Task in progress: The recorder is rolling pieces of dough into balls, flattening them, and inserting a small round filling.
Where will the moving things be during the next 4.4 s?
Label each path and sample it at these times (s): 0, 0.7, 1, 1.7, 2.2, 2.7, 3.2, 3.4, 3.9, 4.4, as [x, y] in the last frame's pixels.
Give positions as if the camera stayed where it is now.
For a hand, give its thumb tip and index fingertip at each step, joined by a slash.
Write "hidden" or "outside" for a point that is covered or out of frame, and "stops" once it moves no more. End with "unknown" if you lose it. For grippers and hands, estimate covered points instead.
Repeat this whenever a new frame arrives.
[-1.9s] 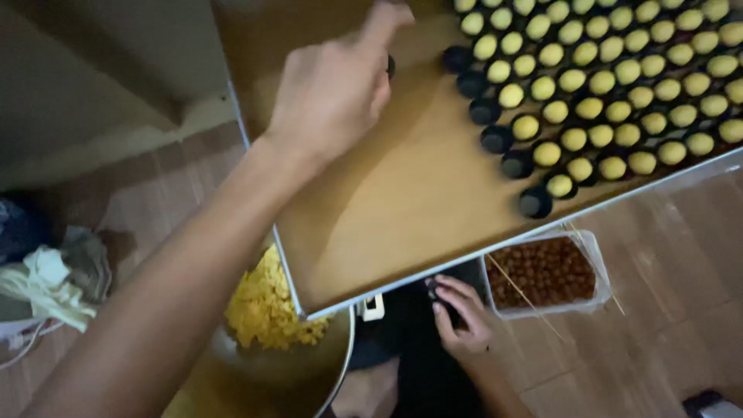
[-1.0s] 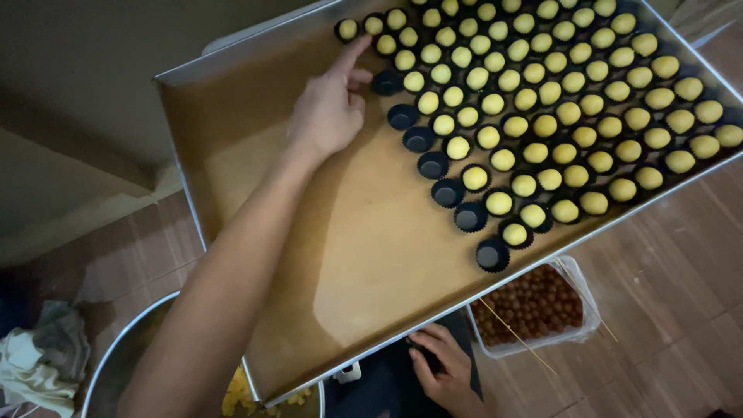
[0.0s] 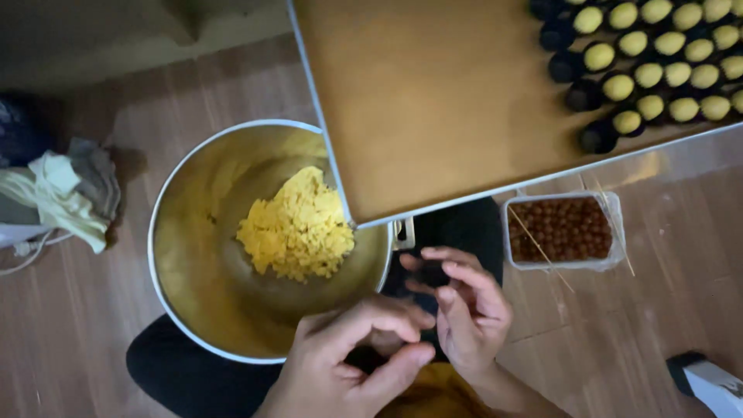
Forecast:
black paper baking cup: hidden hidden hidden hidden [387, 160] [465, 24] outside outside outside hidden
stack of black paper baking cups: [432, 273] [356, 322] [356, 326] [359, 324] [440, 274] [504, 258] [498, 258] [488, 260] [483, 248] [468, 274]
left hand: [422, 355]/[406, 335] [342, 346]/[330, 321] [341, 345]/[329, 320] [339, 338]/[331, 319] [370, 157]/[371, 128] outside outside outside [512, 131]/[514, 111] [469, 288]/[470, 259]
right hand: [446, 290]/[446, 268] [381, 341]/[379, 312] [380, 342]/[379, 313] [378, 335]/[378, 309] [456, 289]/[458, 264] [520, 270]/[521, 249] [512, 271]/[516, 253] [501, 272]/[504, 254] [499, 259]/[498, 237] [471, 290]/[473, 267]

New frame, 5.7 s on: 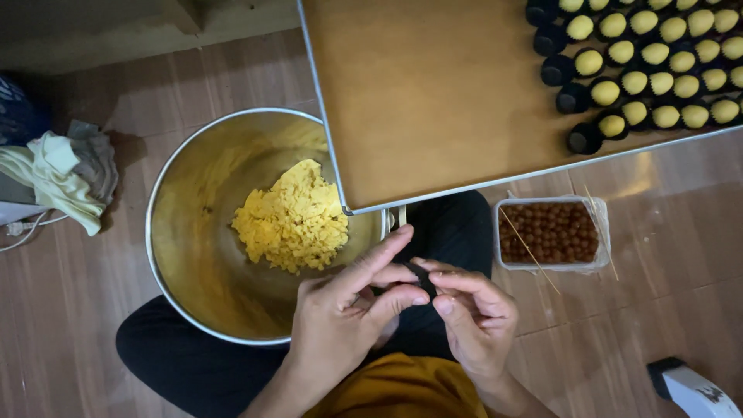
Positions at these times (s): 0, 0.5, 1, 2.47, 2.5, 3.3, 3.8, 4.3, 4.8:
stack of black paper baking cups: [420, 280] [411, 281] [395, 278] [441, 235] [440, 234] hidden hidden [441, 230] [460, 175]
left hand: [416, 293]/[401, 228] [400, 292]/[390, 234] [384, 290]/[382, 231] outside outside outside outside [195, 139]/[111, 81] [152, 237]/[105, 232]
right hand: [441, 300]/[439, 279] [438, 295]/[431, 281] [418, 299]/[414, 285] [444, 245]/[451, 236] [443, 246]/[450, 237] [426, 260]/[434, 249] [429, 257]/[436, 248] [445, 242]/[449, 233] [458, 185]/[470, 157]

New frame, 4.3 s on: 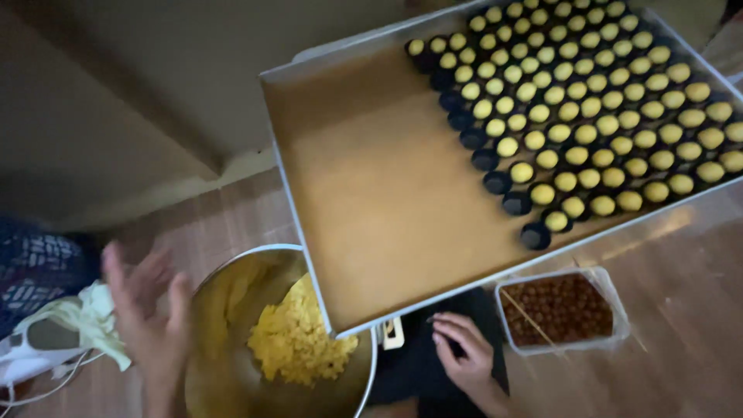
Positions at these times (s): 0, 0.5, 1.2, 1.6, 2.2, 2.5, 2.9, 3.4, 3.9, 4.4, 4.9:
stack of black paper baking cups: [432, 320] [426, 283] [343, 218] stops
left hand: [184, 280]/[110, 249] [154, 361]/[111, 362] [143, 342]/[102, 340] [137, 341]/[102, 334] [135, 346]/[109, 336] [139, 341]/[125, 329] [139, 340]/[135, 330] [143, 340]/[138, 327] [146, 338]/[142, 327] [80, 367]/[116, 332] [66, 366]/[110, 325]
right hand: [437, 333]/[439, 324] [422, 295]/[426, 271] [340, 254]/[333, 222] [311, 362]/[297, 348] [249, 387]/[244, 362] [257, 380]/[258, 350] [257, 373]/[257, 344] [254, 372]/[249, 348] [255, 370]/[250, 347] [254, 374]/[250, 348] [272, 338]/[278, 336]

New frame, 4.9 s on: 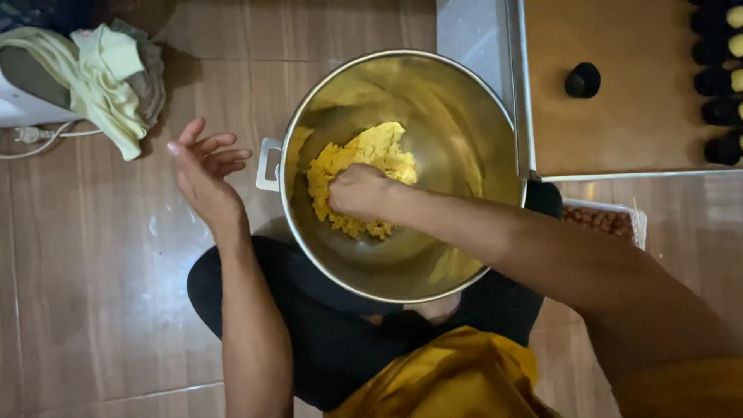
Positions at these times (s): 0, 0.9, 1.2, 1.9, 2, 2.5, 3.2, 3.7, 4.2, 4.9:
small piece of yellow dough: hidden hidden [365, 174] [456, 199] [456, 198] [452, 196] [441, 205] [440, 202] [449, 202] [442, 218]
left hand: [173, 146]/[207, 120] [153, 145]/[196, 125] [156, 155]/[197, 133] [475, 223]/[468, 192] [462, 218]/[467, 186] [413, 192]/[415, 181] [426, 217]/[422, 192] [406, 194]/[411, 173] [459, 226]/[460, 182] [464, 227]/[459, 201]
right hand: [356, 204]/[363, 204] [361, 188]/[337, 180] [367, 177]/[350, 155] [450, 201]/[441, 191] [451, 202]/[439, 197] [459, 199]/[449, 189] [437, 223]/[432, 196] [443, 207]/[428, 194] [463, 199]/[438, 180] [448, 220]/[440, 196]

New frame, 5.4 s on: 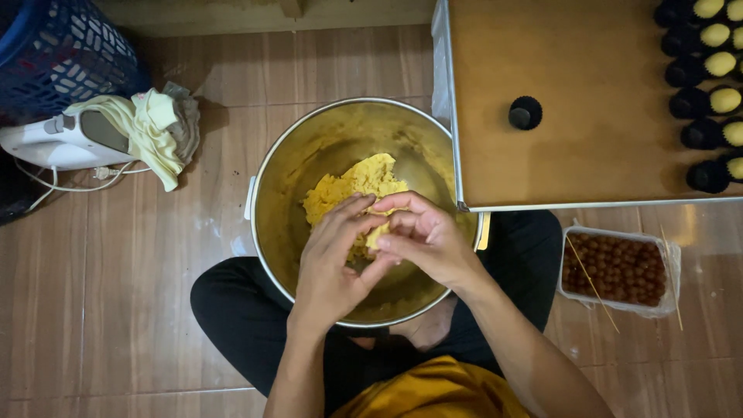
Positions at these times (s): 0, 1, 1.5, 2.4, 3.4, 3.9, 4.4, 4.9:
small piece of yellow dough: [376, 236] [379, 237] [379, 235] [373, 237] [375, 235] [407, 253] hidden hidden
left hand: [389, 251]/[382, 220] [390, 247]/[380, 222] [391, 248]/[379, 216] [384, 247]/[377, 220] [387, 250]/[370, 221] [420, 278]/[401, 209] [477, 392]/[472, 258] [449, 364]/[443, 242]
right hand: [382, 241]/[375, 211] [386, 237]/[374, 207] [386, 233]/[373, 210] [379, 233]/[366, 213] [389, 231]/[377, 199] [422, 200]/[367, 193] [459, 287]/[424, 180] [470, 290]/[382, 229]

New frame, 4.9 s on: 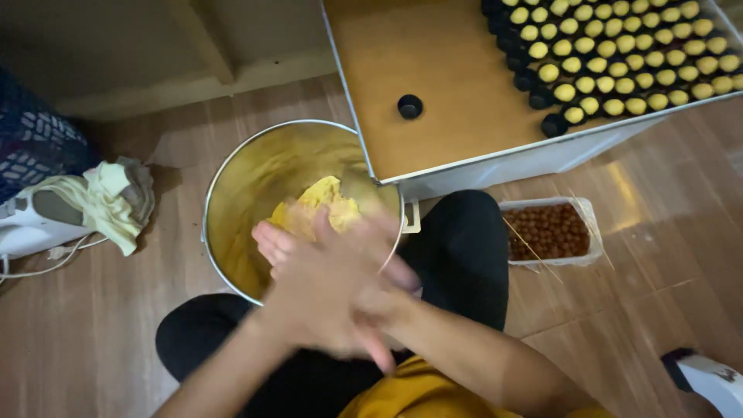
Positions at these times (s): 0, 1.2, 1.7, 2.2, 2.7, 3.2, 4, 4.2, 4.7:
small piece of yellow dough: hidden [292, 253] [317, 270] [316, 275] [314, 281] [313, 287] [319, 272] [303, 271] [300, 266]
left hand: [376, 329]/[359, 226] [287, 295]/[307, 193] [388, 348]/[398, 252] [387, 347]/[393, 234] [429, 280]/[391, 214] [231, 274]/[310, 194] [250, 251]/[307, 207] [280, 259]/[286, 206] [308, 286]/[288, 201]
right hand: [375, 254]/[300, 219] [315, 214]/[286, 174] [305, 250]/[282, 198] [377, 259]/[329, 196] [326, 239]/[302, 180] [328, 230]/[355, 136] [382, 207]/[345, 139] [420, 210]/[357, 166] [396, 230]/[326, 226]

